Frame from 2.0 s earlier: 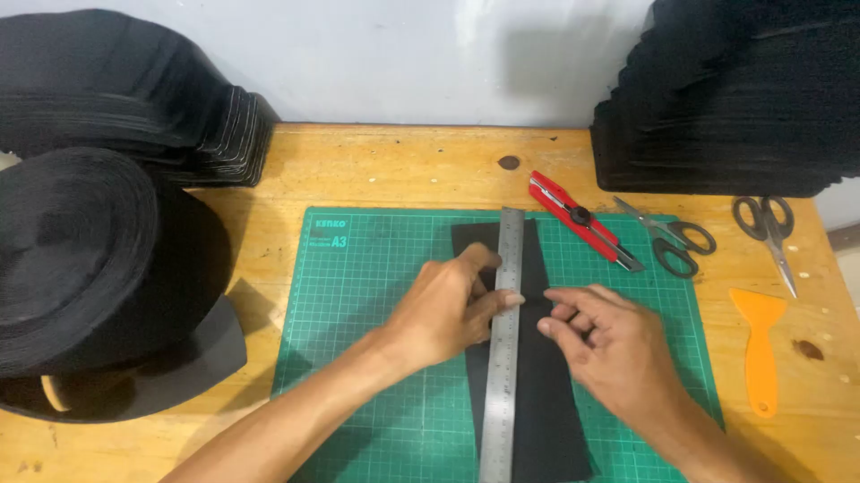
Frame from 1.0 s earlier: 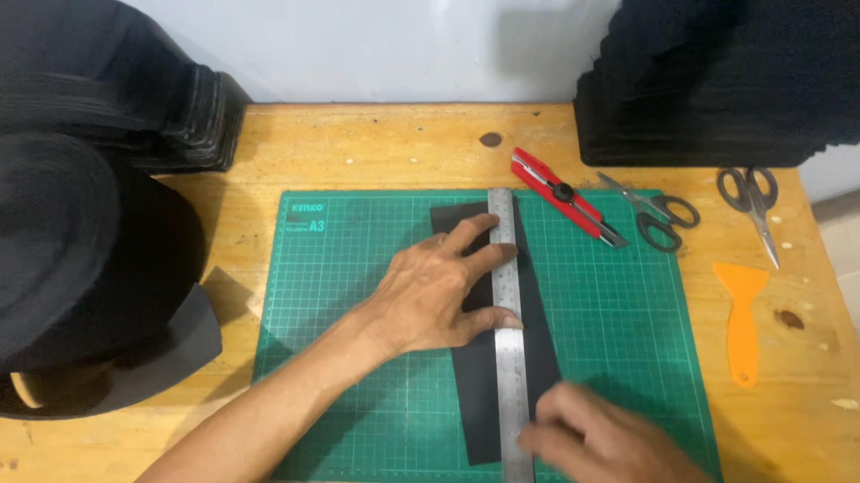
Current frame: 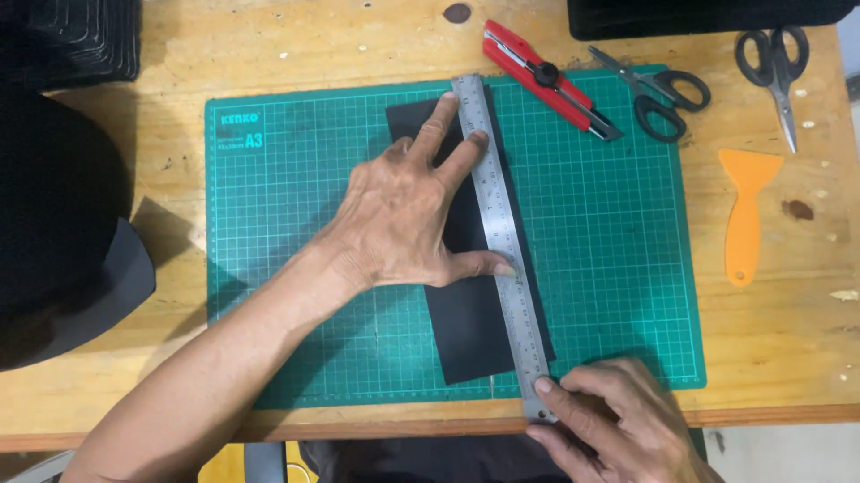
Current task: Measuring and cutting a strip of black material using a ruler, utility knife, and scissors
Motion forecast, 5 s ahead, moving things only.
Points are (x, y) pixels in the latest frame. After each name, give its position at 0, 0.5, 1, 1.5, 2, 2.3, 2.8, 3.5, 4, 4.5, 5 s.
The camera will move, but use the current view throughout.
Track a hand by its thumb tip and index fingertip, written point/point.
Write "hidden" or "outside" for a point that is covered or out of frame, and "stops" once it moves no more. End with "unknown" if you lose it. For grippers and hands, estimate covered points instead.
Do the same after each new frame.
left hand: (508, 276)/(482, 133) (509, 283)/(483, 132) (526, 318)/(486, 133) (525, 322)/(492, 141) (527, 322)/(493, 145) (526, 320)/(491, 144) (516, 298)/(488, 181) (520, 302)/(491, 159) (515, 303)/(481, 184) (517, 304)/(487, 178) (516, 290)/(490, 181)
right hand: (533, 426)/(542, 378) (535, 430)/(544, 384) (581, 374)/(552, 352) (548, 332)/(555, 345) (563, 358)/(552, 331) (562, 340)/(546, 340) (550, 340)/(563, 349) (491, 81)/(489, 73) (486, 89)/(485, 70) (483, 88)/(473, 77) (486, 91)/(471, 82)

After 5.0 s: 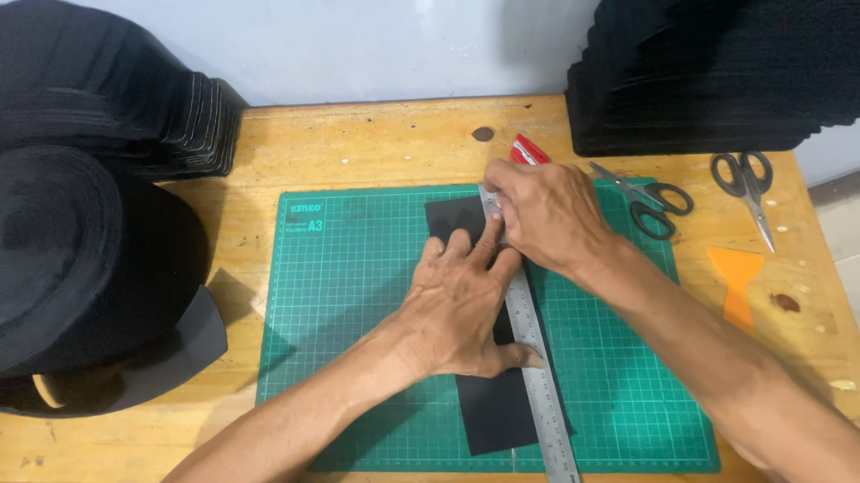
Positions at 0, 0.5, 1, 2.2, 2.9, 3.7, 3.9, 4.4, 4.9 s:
left hand: (533, 366)/(509, 268) (537, 358)/(506, 274) (531, 372)/(508, 273) (537, 384)/(512, 267) stops
right hand: (506, 197)/(494, 190) (560, 249)/(549, 241) (591, 423)/(573, 417) (555, 407)/(569, 415) (584, 408)/(594, 418) (531, 218)/(523, 208) (506, 186)/(507, 171) (506, 195)/(490, 177) (551, 144)/(559, 136)

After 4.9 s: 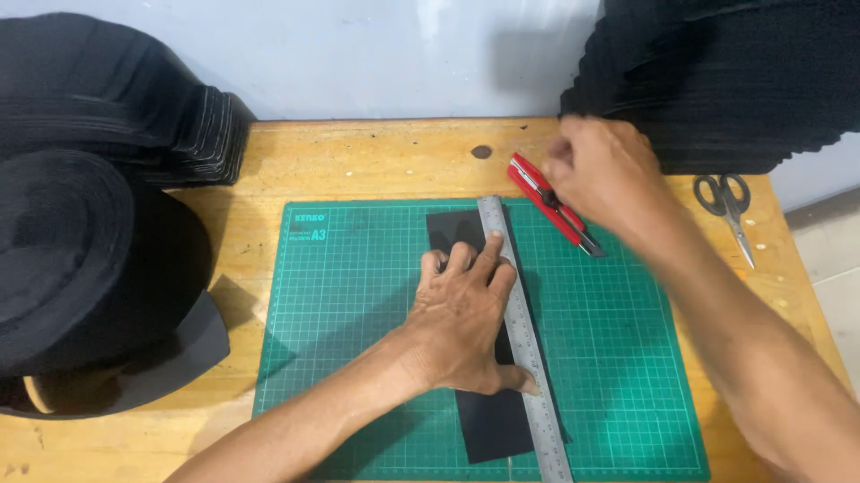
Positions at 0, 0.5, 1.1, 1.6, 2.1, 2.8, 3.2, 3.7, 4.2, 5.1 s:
red utility knife: (554, 204) (558, 209) (599, 236) (569, 256) (564, 256) (560, 259) (556, 262) (551, 267) (558, 283) (577, 345)
right hand: (547, 163)/(554, 156) (539, 225)/(556, 220) (548, 233)/(564, 206) (531, 245)/(537, 217) (527, 246)/(532, 217) (523, 248)/(530, 220) (521, 247)/(525, 222) (518, 254)/(522, 224) (524, 268)/(530, 238) (541, 331)/(545, 297)

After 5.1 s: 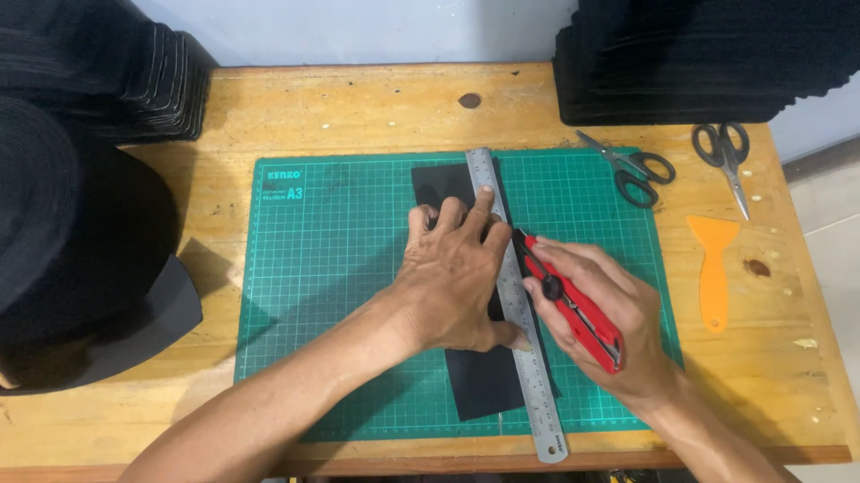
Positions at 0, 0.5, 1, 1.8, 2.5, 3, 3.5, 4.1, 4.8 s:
red utility knife: (568, 301) (583, 355) (596, 410) (610, 469) (602, 271) (561, 204) (540, 220) (551, 254) (573, 330)
right hand: (531, 287)/(535, 251) (541, 335)/(547, 301) (550, 376)/(555, 341) (573, 444)/(568, 406) (553, 263)/(570, 222) (517, 199)/(531, 162) (506, 204)/(513, 174) (515, 241)/(519, 207) (536, 312)/(540, 276)

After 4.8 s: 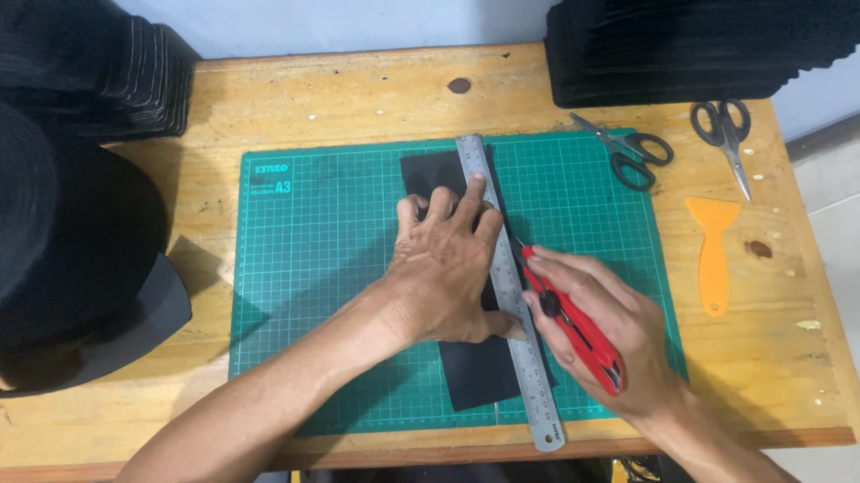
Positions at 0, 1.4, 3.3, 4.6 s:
steel ruler: (507, 282) (507, 286) (500, 288) (405, 263)
red utility knife: (566, 317) (624, 274) (625, 262) (625, 262)
thin black offcut strip: hidden (525, 284) hidden (750, 373)
left hand: (521, 338)/(488, 232) (521, 342)/(488, 236) (508, 317)/(480, 219) (427, 238)/(427, 169)
right hand: (528, 299)/(530, 262) (637, 282)/(601, 235) unknown

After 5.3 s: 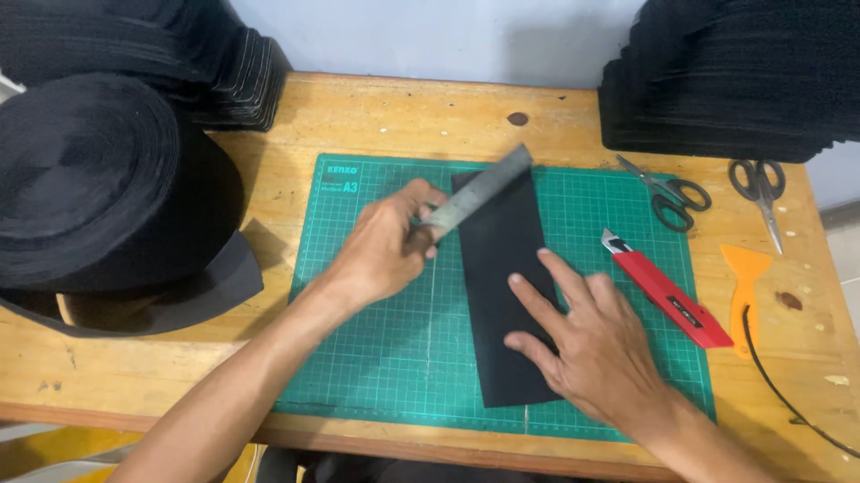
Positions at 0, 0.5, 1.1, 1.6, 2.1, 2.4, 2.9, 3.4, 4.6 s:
steel ruler: (400, 247) (400, 330) (417, 375) (417, 377) (416, 377) (414, 388) (418, 388) (416, 389) (419, 376)
left hand: (427, 237)/(450, 218) (423, 320)/(448, 322) (444, 372)/(475, 359) (443, 376)/(477, 366) (436, 374)/(466, 366) (433, 382)/(464, 373) (433, 380)/(465, 370) (442, 382)/(470, 369) (438, 372)/(472, 359)
right hand: (506, 340)/(513, 279) (559, 288)/(548, 263) (574, 360)/(560, 347) stops

